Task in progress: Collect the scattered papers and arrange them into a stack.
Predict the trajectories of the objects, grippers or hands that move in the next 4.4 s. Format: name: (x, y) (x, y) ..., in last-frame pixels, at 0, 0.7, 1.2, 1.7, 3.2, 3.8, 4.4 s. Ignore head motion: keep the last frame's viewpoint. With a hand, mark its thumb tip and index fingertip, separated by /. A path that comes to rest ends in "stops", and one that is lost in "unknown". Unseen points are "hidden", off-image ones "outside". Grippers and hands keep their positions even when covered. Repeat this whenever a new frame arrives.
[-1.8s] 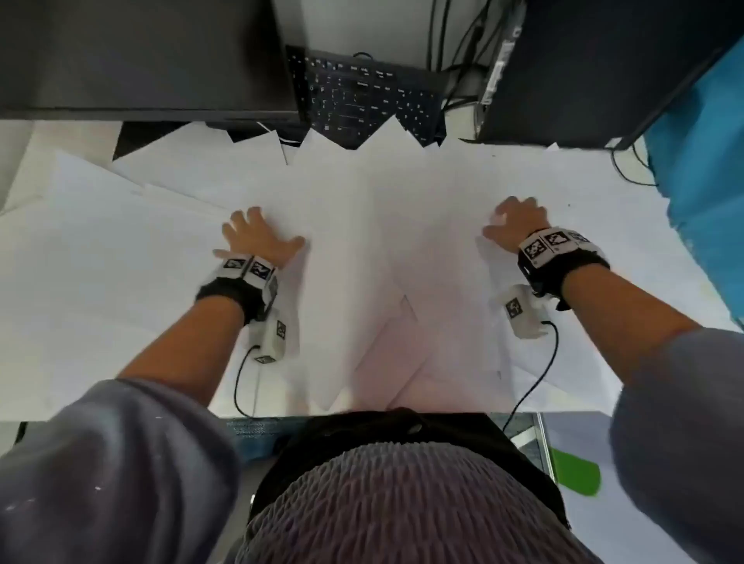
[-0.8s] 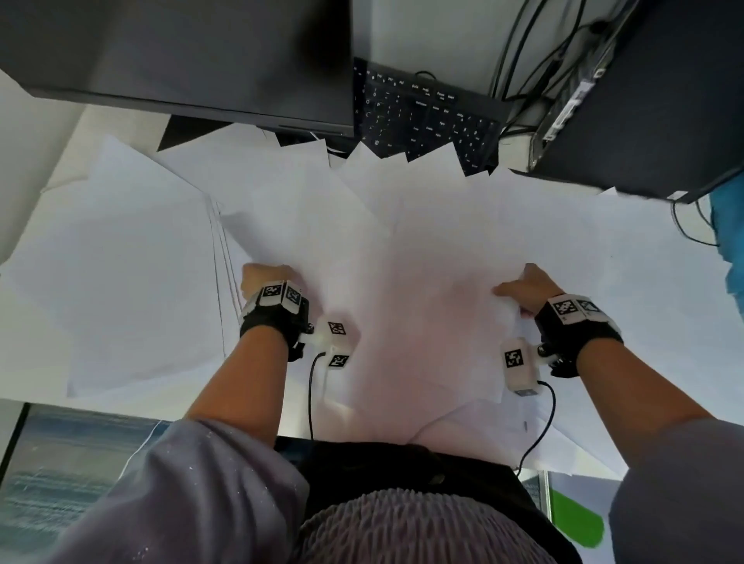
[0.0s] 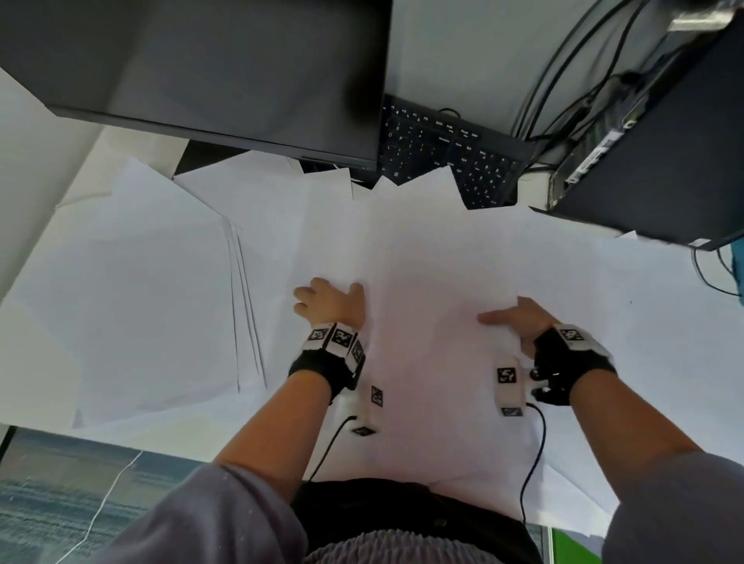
large stack of white papers: (424, 302) (477, 266) (594, 198) (673, 126) (560, 181) (550, 171) (571, 166)
left hand: (353, 283)/(323, 288) (381, 323)/(331, 288) (407, 247)/(357, 228) (553, 90)/(495, 79) (471, 182)/(466, 154) (450, 173)/(433, 135) (458, 176)/(448, 152)
right hand: (473, 318)/(480, 310) (577, 285)/(572, 271) (731, 216)/(719, 205) outside (702, 174)/(670, 182) (740, 143)/(704, 145) outside

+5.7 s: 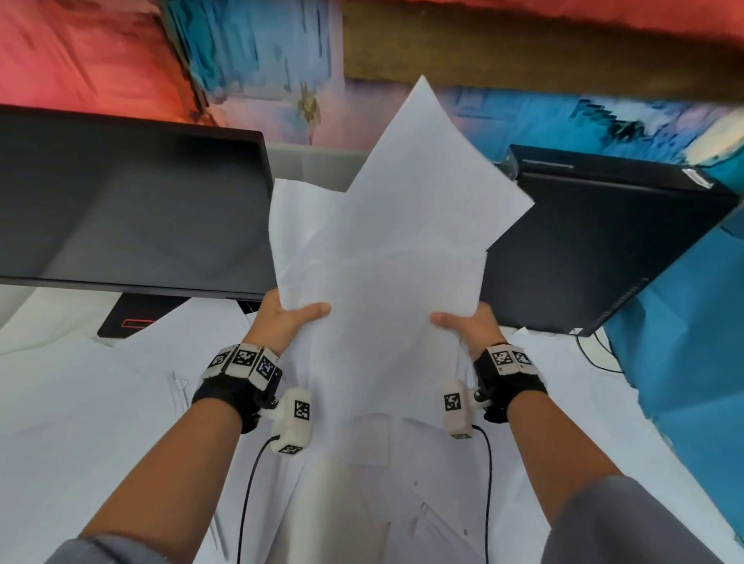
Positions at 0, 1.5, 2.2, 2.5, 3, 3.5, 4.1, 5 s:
large stack of white papers: (389, 279) (409, 298) (385, 307) (401, 313) (393, 320) (398, 316) (380, 304) (396, 317)
left hand: (330, 305)/(323, 284) (336, 269)/(324, 236) (287, 274)/(291, 260) (323, 307)/(331, 309) (323, 333)/(318, 268) (333, 308)/(319, 275) (267, 284)/(267, 281) (286, 291)/(284, 294)
right hand: (428, 321)/(435, 304) (464, 310)/(476, 333) (461, 316)/(459, 307) (456, 322)/(459, 306) (444, 330)/(453, 306) (457, 314)/(466, 298) (448, 309)/(458, 294) (461, 310)/(461, 299)

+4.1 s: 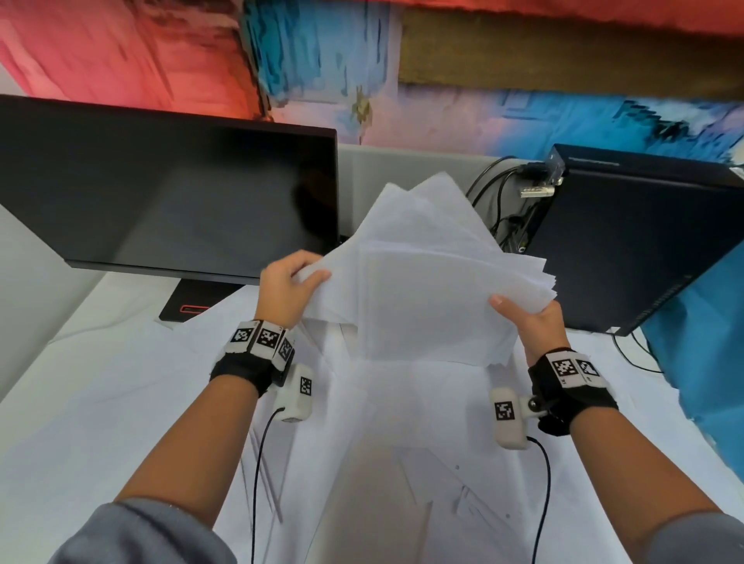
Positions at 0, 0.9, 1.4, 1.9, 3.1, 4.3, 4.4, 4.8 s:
large stack of white papers: (430, 291) (445, 305) (447, 303) (453, 302) (455, 312) (436, 298) (436, 300) (436, 308)
left hand: (326, 270)/(326, 267) (340, 278)/(339, 281) (335, 296)/(336, 298) (286, 257)/(288, 255) (409, 316)/(380, 243) (357, 308)/(359, 310) (357, 310)/(361, 307) (347, 313)/(349, 317)
right hand: (495, 297)/(506, 284) (508, 299)/(507, 288) (511, 298)/(508, 291) (517, 297)/(514, 287) (512, 305)/(515, 290) (479, 326)/(496, 292) (490, 309)/(491, 296) (497, 305)/(496, 293)

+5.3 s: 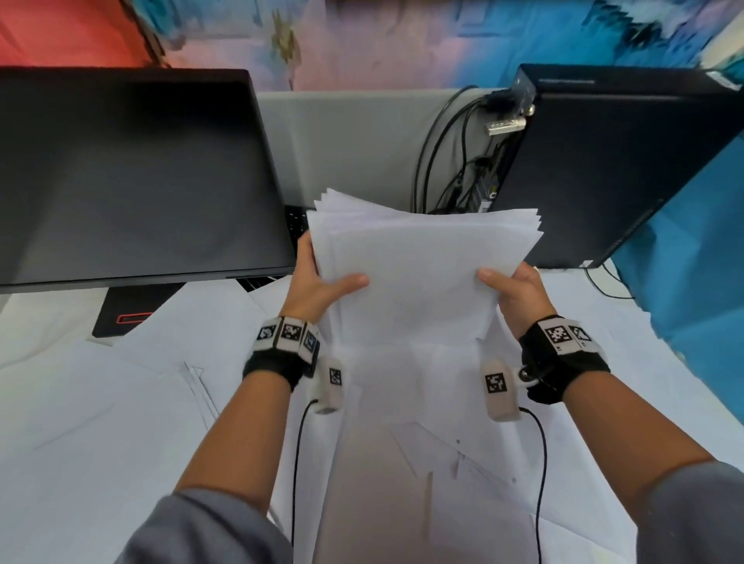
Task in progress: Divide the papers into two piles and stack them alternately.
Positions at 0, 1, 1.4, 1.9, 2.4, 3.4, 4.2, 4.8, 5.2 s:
large stack of white papers: (416, 277) (408, 376) (420, 382) (400, 365) (391, 364) (395, 367) (355, 380) (323, 406) (309, 390)
small bunch of white papers: hidden (518, 364) (505, 360) (495, 335) (496, 346) (534, 349) (527, 245) (423, 359) (437, 336)
left hand: (366, 280)/(331, 234) (365, 370)/(363, 360) (376, 375)/(370, 361) (359, 358)/(350, 340) (344, 361)/(342, 352) (348, 360)/(347, 346) (305, 401)/(302, 371) (264, 443)/(267, 406) (252, 416)/(252, 382)
right hand: (475, 270)/(474, 253) (571, 394)/(568, 389) (516, 387)/(526, 384) (520, 356)/(521, 351) (541, 330)/(531, 300) (562, 335)/(592, 324) (603, 236)/(584, 218) (456, 353)/(480, 330) (496, 301)/(495, 285)

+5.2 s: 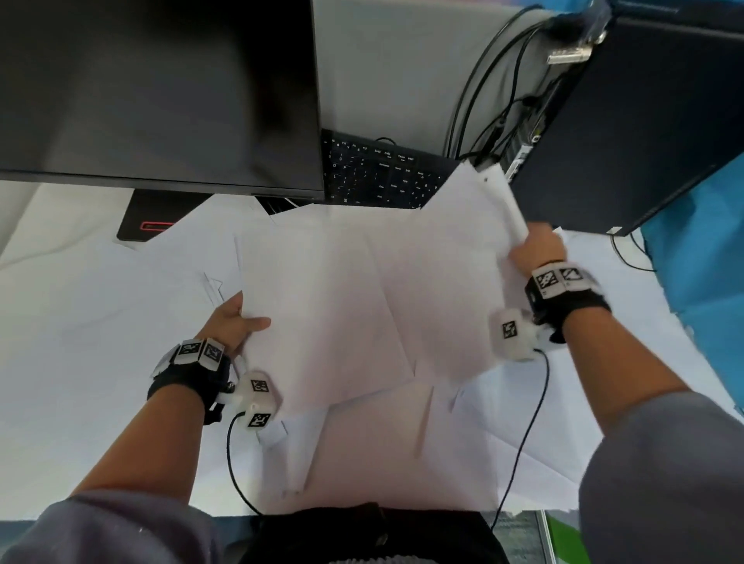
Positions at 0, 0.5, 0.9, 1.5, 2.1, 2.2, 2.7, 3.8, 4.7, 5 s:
large stack of white papers: (323, 314) (275, 302) (268, 303) (295, 316) (353, 303) (367, 306) (390, 305) (408, 303) (385, 315) (384, 310)
small bunch of white papers: (453, 279) (403, 261) (359, 290) (413, 254) (451, 272) (427, 312) hidden hidden hidden hidden
loose bunch of white papers: hidden hidden hidden hidden hidden hidden (548, 308) (550, 302) (503, 316) (519, 302)
left hand: (268, 330)/(269, 300) (220, 318)/(220, 288) (220, 317)/(222, 293) (252, 334)/(255, 298) (342, 306)/(338, 304) (337, 285)/(341, 301) (345, 319)/(338, 289) (364, 311)/(353, 290) (343, 328)/(331, 304) (340, 328)/(330, 303)
right hand: (520, 249)/(521, 235) (461, 250)/(466, 256) (385, 287)/(405, 287) (494, 232)/(482, 223) (524, 282)/(528, 265) (497, 310)/(507, 290) (442, 321)/(467, 282) (625, 312)/(616, 311) (541, 296)/(557, 293) (533, 293)/(550, 271)

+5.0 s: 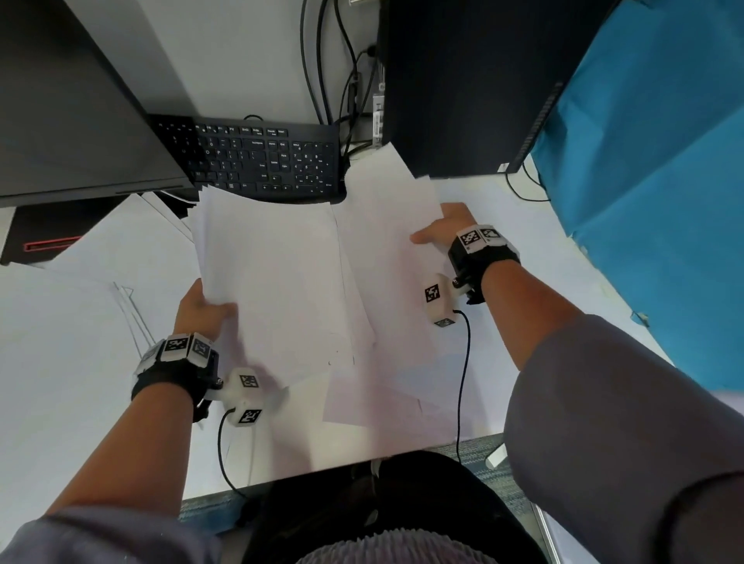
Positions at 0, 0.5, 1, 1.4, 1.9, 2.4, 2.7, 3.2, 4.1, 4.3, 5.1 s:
large stack of white papers: (279, 285) (253, 291) (262, 305) (260, 312) (250, 294) (232, 295) (238, 301) (242, 294) (278, 273) (264, 281) (324, 299)
loose bunch of white papers: (398, 250) (430, 301) (436, 328) (433, 335) (470, 266) (372, 218) (361, 269) (342, 262) (375, 174) (342, 233) hidden
left hand: (230, 309)/(221, 288) (213, 320)/(205, 297) (218, 332)/(200, 316) (219, 338)/(201, 324) (206, 330)/(193, 307) (184, 325)/(170, 304) (191, 329)/(179, 315) (196, 328)/(187, 308) (248, 294)/(242, 271) (259, 290)/(258, 285) (274, 298)/(256, 295)
right hand: (409, 239)/(432, 216) (504, 280)/(515, 235) (467, 348)/(482, 289) (475, 336)/(488, 310) (504, 188)/(500, 184) (418, 181)/(415, 176) (371, 237)/(413, 224) (359, 241)/(374, 222) (440, 106)/(426, 112) (403, 189)/(398, 190) (415, 252)/(401, 250)

